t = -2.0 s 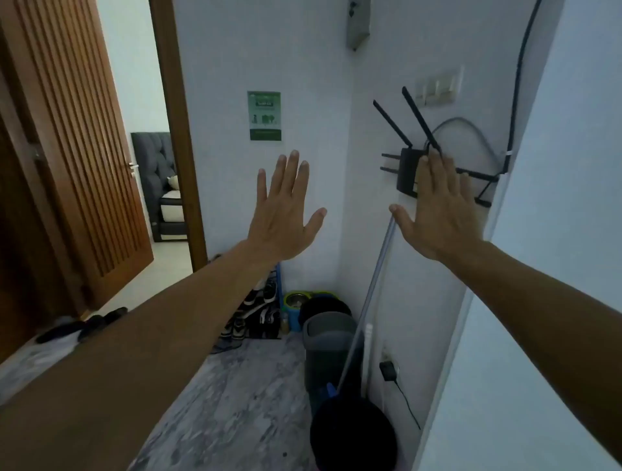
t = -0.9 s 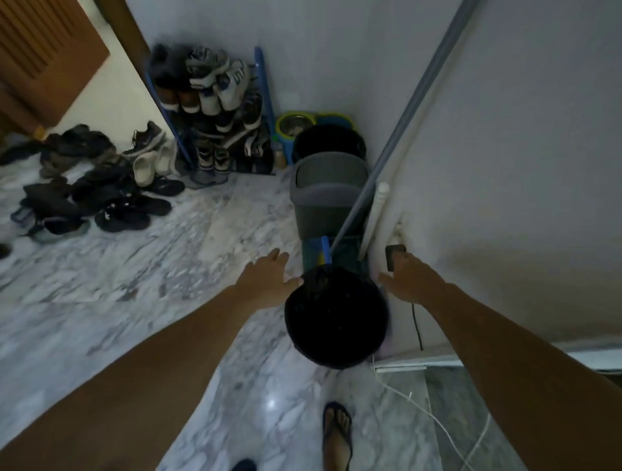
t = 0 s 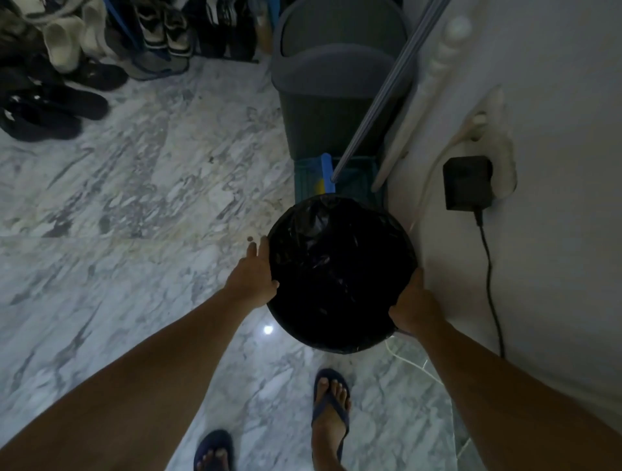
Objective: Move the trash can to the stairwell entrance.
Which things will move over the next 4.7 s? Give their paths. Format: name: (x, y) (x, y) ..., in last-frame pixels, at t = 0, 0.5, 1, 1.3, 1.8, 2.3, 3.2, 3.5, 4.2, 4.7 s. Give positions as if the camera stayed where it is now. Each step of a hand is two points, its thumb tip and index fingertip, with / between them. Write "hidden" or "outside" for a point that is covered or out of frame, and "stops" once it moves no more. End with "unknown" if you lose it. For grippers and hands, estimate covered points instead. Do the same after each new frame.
pink mesh trash can with black liner: (341, 275) (335, 277) (278, 237) (167, 166) hidden hidden hidden hidden hidden hidden
left hand: (277, 282)/(264, 233) (261, 290)/(253, 236) (148, 277)/(107, 187) outside unknown
right hand: (392, 306)/(426, 267) (380, 316)/(418, 273) (345, 271)/(400, 196) (260, 148)/outside unknown

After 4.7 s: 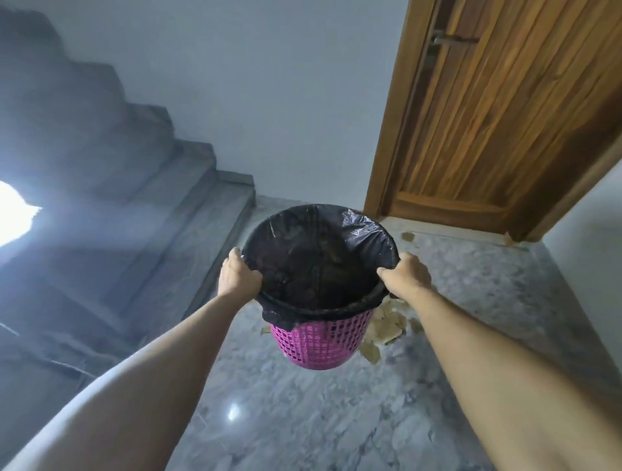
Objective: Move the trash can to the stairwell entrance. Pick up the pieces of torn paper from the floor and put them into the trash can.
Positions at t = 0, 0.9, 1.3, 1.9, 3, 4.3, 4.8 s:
pink mesh trash can with black liner: (320, 286) (214, 315) (217, 322) (220, 327) stops
bunch of torn brown cardboard pieces: hidden hidden hidden hidden (318, 335) (306, 319) (284, 317)
bunch of torn corrugated cardboard pieces: hidden hidden hidden hidden (366, 350) (346, 324) (326, 309)
left hand: (251, 275)/(245, 263) (177, 331)/(171, 325) (191, 347)/(180, 339) (244, 332)/(227, 329) (320, 341)/(315, 327) (307, 323)/(305, 319) (289, 314)/(274, 308)
right hand: (378, 269)/(392, 266) (249, 298)/(249, 287) (255, 312)/(255, 301) (291, 308)/(288, 304) (363, 357)/(367, 343) (342, 327)/(345, 314) (321, 308)/(326, 295)

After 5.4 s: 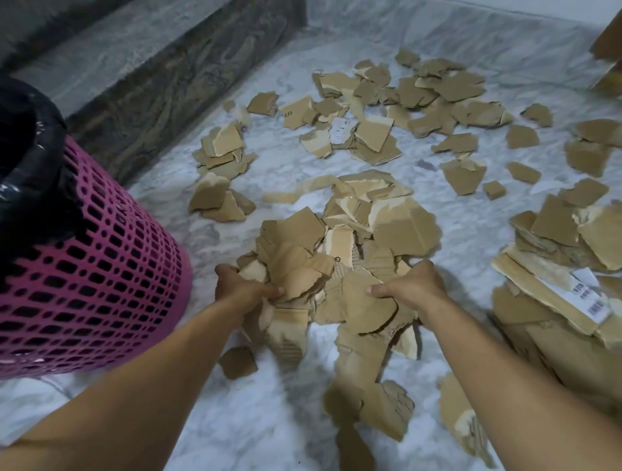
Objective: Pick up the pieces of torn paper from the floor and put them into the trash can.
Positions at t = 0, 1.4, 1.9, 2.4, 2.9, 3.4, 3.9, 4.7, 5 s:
bunch of torn brown cardboard pieces: (277, 282) outside outside outside hidden hidden hidden hidden hidden
bunch of torn corrugated cardboard pieces: (369, 291) outside outside outside hidden hidden hidden hidden hidden
bunch of torn brown cardboard pieces: hidden hidden hidden hidden hidden (232, 364) (247, 357) (285, 320) (281, 281)
bunch of torn tan and cream cardboard pieces: hidden hidden hidden hidden outside (394, 420) (354, 395) (353, 385) (352, 382)
left hand: (286, 289)/(241, 273) outside outside outside (215, 320)/(198, 292) (250, 378)/(243, 357) (250, 367)/(240, 352) (289, 336)/(271, 301) (296, 298)/(287, 293)
right hand: (366, 289)/(407, 272) outside outside outside/(7, 139) (331, 349)/(350, 331) (400, 400)/(393, 378) (370, 415)/(355, 359) (369, 412)/(358, 349) (369, 409)/(357, 348)

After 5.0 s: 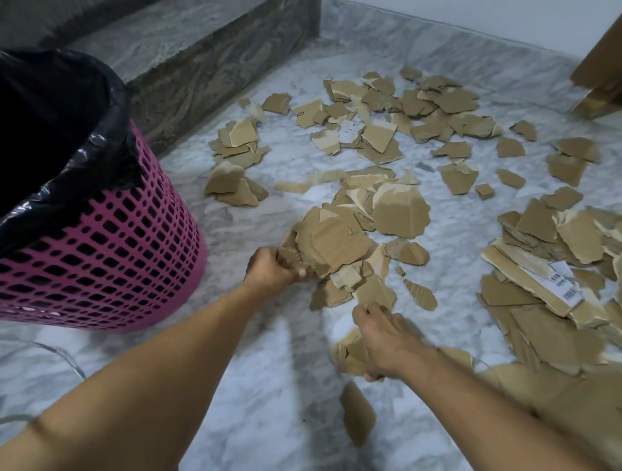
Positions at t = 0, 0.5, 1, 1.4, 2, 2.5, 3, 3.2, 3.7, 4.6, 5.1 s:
bunch of torn brown cardboard pieces: (292, 259) (324, 245) (325, 243) (324, 239) (324, 247) (307, 208) outside outside outside hidden hidden
bunch of torn tan and cream cardboard pieces: (355, 352) (367, 280) (389, 218) (385, 216) (385, 251) (415, 211) hidden hidden outside hidden hidden
small bunch of brown cardboard scraps: hidden hidden hidden hidden hidden hidden hidden hidden hidden (359, 465) (369, 430)
bunch of pale peeled cardboard pieces: hidden hidden hidden hidden hidden hidden hidden hidden hidden (471, 432) (458, 383)
left hand: (306, 273)/(298, 268) (335, 247)/(311, 237) (330, 252)/(316, 245) (323, 253)/(319, 244) (324, 262)/(312, 250) (295, 221)/(279, 205) outside outside outside (357, 388)/(345, 329) (363, 402)/(370, 395)
right hand: (370, 375)/(360, 321) (360, 299)/(372, 265) (374, 233)/(396, 181) (377, 221)/(391, 169) (372, 253)/(377, 225) (409, 209)/(406, 179) outside unknown

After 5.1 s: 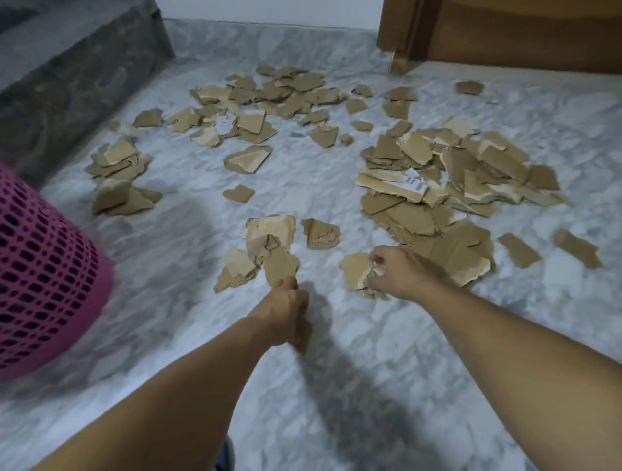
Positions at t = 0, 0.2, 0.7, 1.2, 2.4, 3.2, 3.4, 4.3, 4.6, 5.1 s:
small bunch of brown cardboard scraps: (301, 332) (300, 321) (270, 269) (268, 264) (298, 262) (347, 268) (348, 275) (239, 152) outside outside
bunch of pale peeled cardboard pieces: (360, 272) (353, 268) (330, 244) (308, 225) (339, 254) (417, 272) (413, 277) (340, 157) (127, 48) outside
small tapered cardboard scrap: hidden hidden hidden hidden hidden (327, 293) (325, 300) (353, 321) stops
left hand: (296, 322)/(298, 312) (301, 325)/(303, 305) (281, 280)/(279, 272) (286, 268)/(252, 245) (303, 263)/(287, 248) (348, 257)/(339, 248) (348, 262)/(341, 261) (217, 147)/(213, 146) outside outside
right hand: (363, 281)/(369, 259) (347, 284)/(359, 247) (323, 252)/(335, 232) (299, 240)/(315, 221) (325, 245)/(353, 226) (427, 271)/(452, 251) (415, 277)/(453, 261) (337, 124)/(381, 110) outside outside

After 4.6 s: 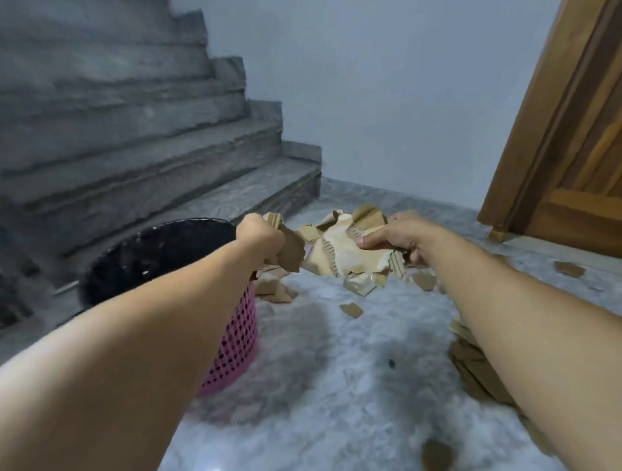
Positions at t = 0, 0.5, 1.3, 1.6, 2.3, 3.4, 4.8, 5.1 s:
pink mesh trash can with black liner: (185, 296) (185, 296) (243, 303) (313, 302) (365, 296) (347, 286) stops
small bunch of brown cardboard scraps: (284, 245) (142, 262) (209, 307) (209, 307) (209, 307) hidden hidden hidden
bunch of pale peeled cardboard pieces: (350, 248) (204, 242) (377, 288) (377, 288) (377, 288) (377, 288) (377, 288) hidden
small tapered cardboard scrap: (437, 454) (437, 454) (437, 454) (437, 454) (437, 454) (443, 458) (463, 356) (503, 357)
left hand: (276, 241)/(271, 239) (161, 231)/(141, 249) (166, 295)/(155, 293) (261, 285)/(235, 272) (347, 269)/(302, 253) outside/(447, 440) (463, 352)/(461, 346) (505, 351)/(495, 346)
right hand: (350, 248)/(371, 238) (184, 232)/(225, 221) (304, 266)/(305, 262) (384, 279)/(383, 272) (461, 283)/(464, 291) (565, 433)/(575, 444) (608, 367)/(616, 375) outside

